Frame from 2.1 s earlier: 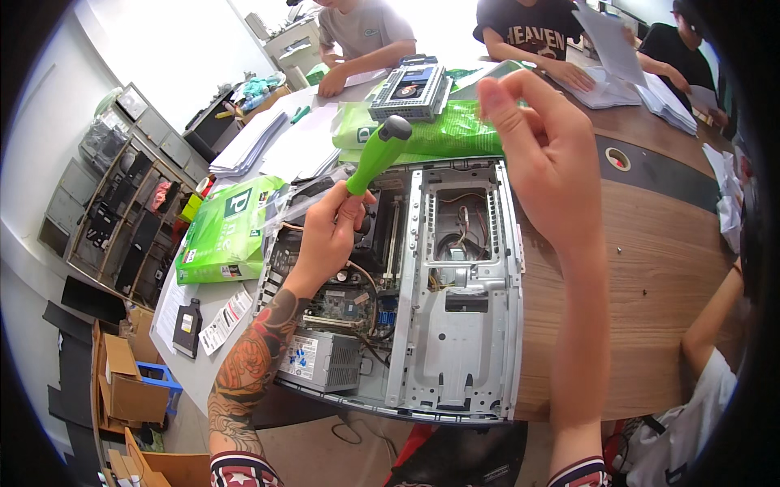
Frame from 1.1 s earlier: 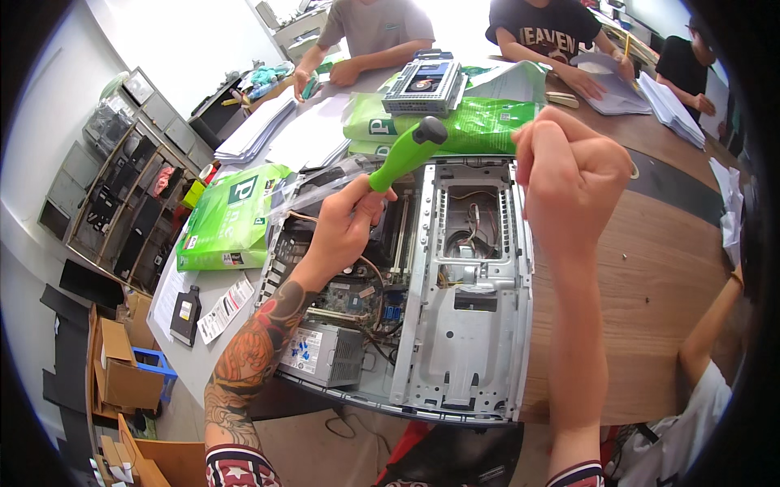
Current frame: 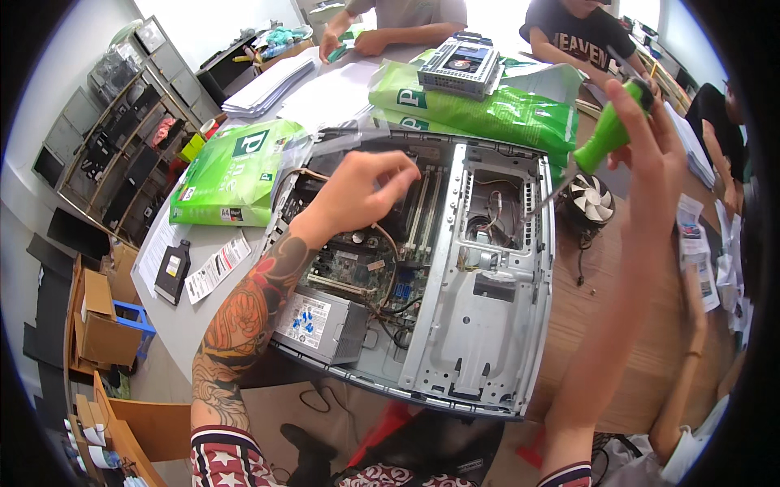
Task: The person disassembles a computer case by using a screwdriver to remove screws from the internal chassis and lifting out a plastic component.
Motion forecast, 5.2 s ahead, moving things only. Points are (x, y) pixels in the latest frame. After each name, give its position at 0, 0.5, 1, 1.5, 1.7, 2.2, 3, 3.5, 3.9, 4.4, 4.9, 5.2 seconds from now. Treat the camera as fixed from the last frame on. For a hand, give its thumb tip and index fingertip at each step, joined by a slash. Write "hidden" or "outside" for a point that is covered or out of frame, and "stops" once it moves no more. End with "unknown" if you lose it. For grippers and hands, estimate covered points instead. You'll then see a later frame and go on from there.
green-handled screwdriver: (594, 151) (605, 156) (612, 156) (598, 154) (551, 163) (405, 211) (407, 222) (408, 226) (405, 228) (407, 232) (392, 253) (409, 237)
left hand: (405, 172)/(408, 171) (413, 152)/(413, 138) (427, 151)/(423, 148) (428, 163)/(425, 157) (424, 160)/(422, 155) (429, 160)/(425, 157) (431, 167)/(426, 166) (433, 166)/(427, 163) (432, 167)/(428, 164) (433, 171)/(429, 167) (431, 174)/(426, 170) (431, 181)/(425, 173)
right hand: (609, 88)/(608, 97) (630, 103)/(620, 91) (645, 113)/(630, 91) (629, 105)/(617, 86) (573, 112)/(570, 88) (408, 202)/(420, 162) (394, 232)/(440, 204) (390, 226)/(436, 210) (390, 231)/(433, 217) (389, 230)/(428, 216) (380, 261)/(403, 229) (392, 246)/(422, 220)

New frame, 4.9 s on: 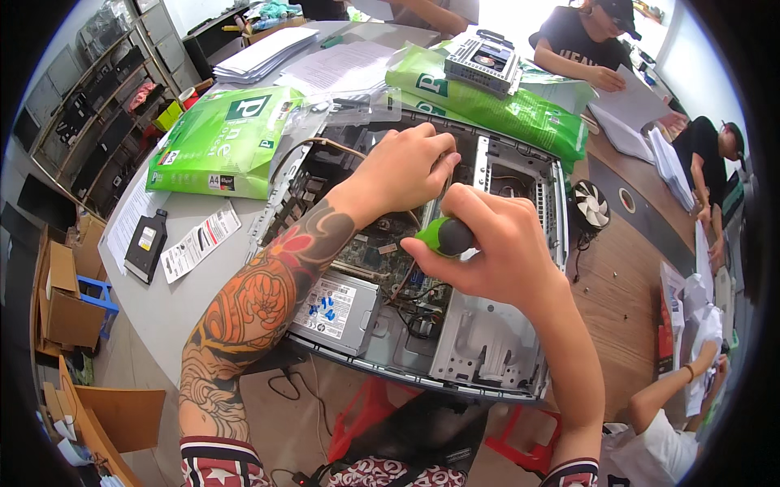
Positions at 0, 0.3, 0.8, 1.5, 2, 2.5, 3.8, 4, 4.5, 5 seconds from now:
green-handled screwdriver: (431, 236) (448, 221) (460, 213) (443, 222) (446, 218) (454, 215) (445, 236) (446, 241) (453, 240) (453, 237)
right hand: (416, 243)/(447, 212) (428, 229)/(463, 205) (443, 220)/(477, 193) (437, 238)/(457, 201) (440, 234)/(458, 201) (443, 228)/(468, 201) (437, 251)/(462, 220) (437, 256)/(458, 226) (445, 250)/(465, 232) (438, 251)/(458, 227)

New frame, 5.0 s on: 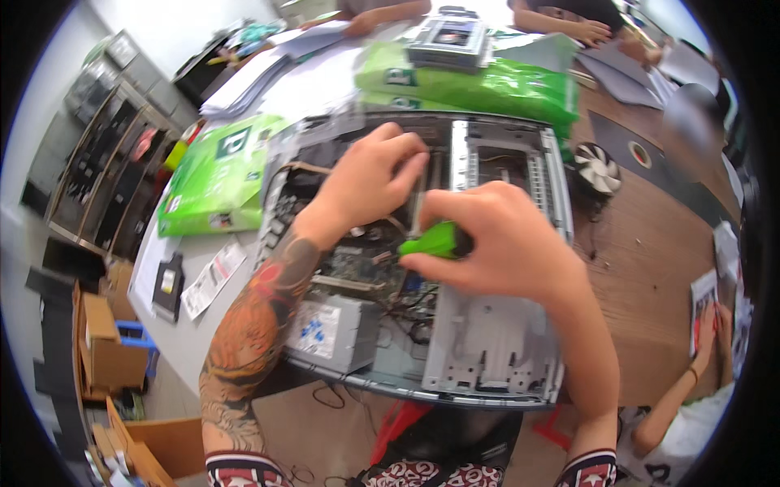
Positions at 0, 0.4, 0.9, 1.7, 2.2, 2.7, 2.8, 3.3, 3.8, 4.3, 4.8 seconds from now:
green-handled screwdriver: (427, 243) (386, 239) (388, 222) (391, 215) (601, 206) (639, 225) (642, 224) stops
left hand: (416, 160)/(413, 155) (388, 164)/(392, 163) (389, 166)/(390, 161) (381, 175)/(386, 161) (389, 167)/(391, 166) (399, 181)/(402, 179) stops
right hand: (412, 262)/(430, 232) (397, 262)/(404, 232) (394, 250)/(412, 229) (397, 237)/(416, 223) (618, 195)/(617, 204) (664, 214)/(655, 238) (666, 214)/(657, 239) (678, 221)/(667, 241) (669, 214)/(662, 235) (668, 214)/(664, 232) (662, 213)/(662, 228)

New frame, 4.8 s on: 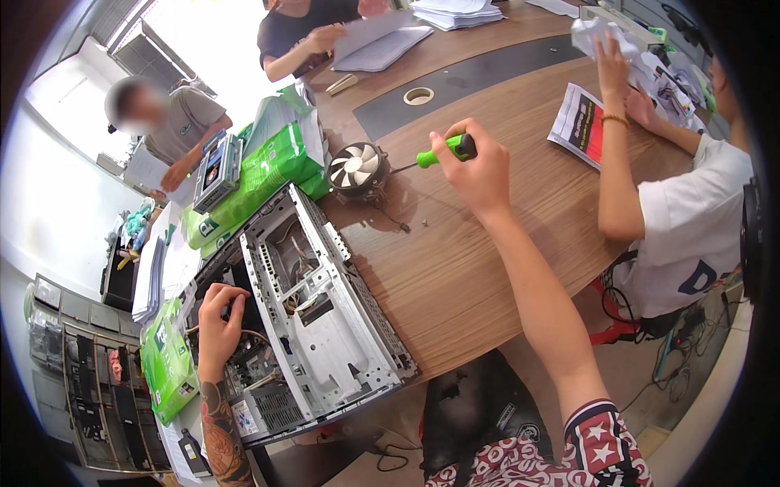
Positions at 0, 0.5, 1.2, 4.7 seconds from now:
green-handled screwdriver: (430, 157) (420, 162) (419, 161) (415, 166)
right hand: (432, 135)/(451, 143) (422, 146)/(438, 144) (418, 147)/(439, 146) (421, 158)/(434, 147)

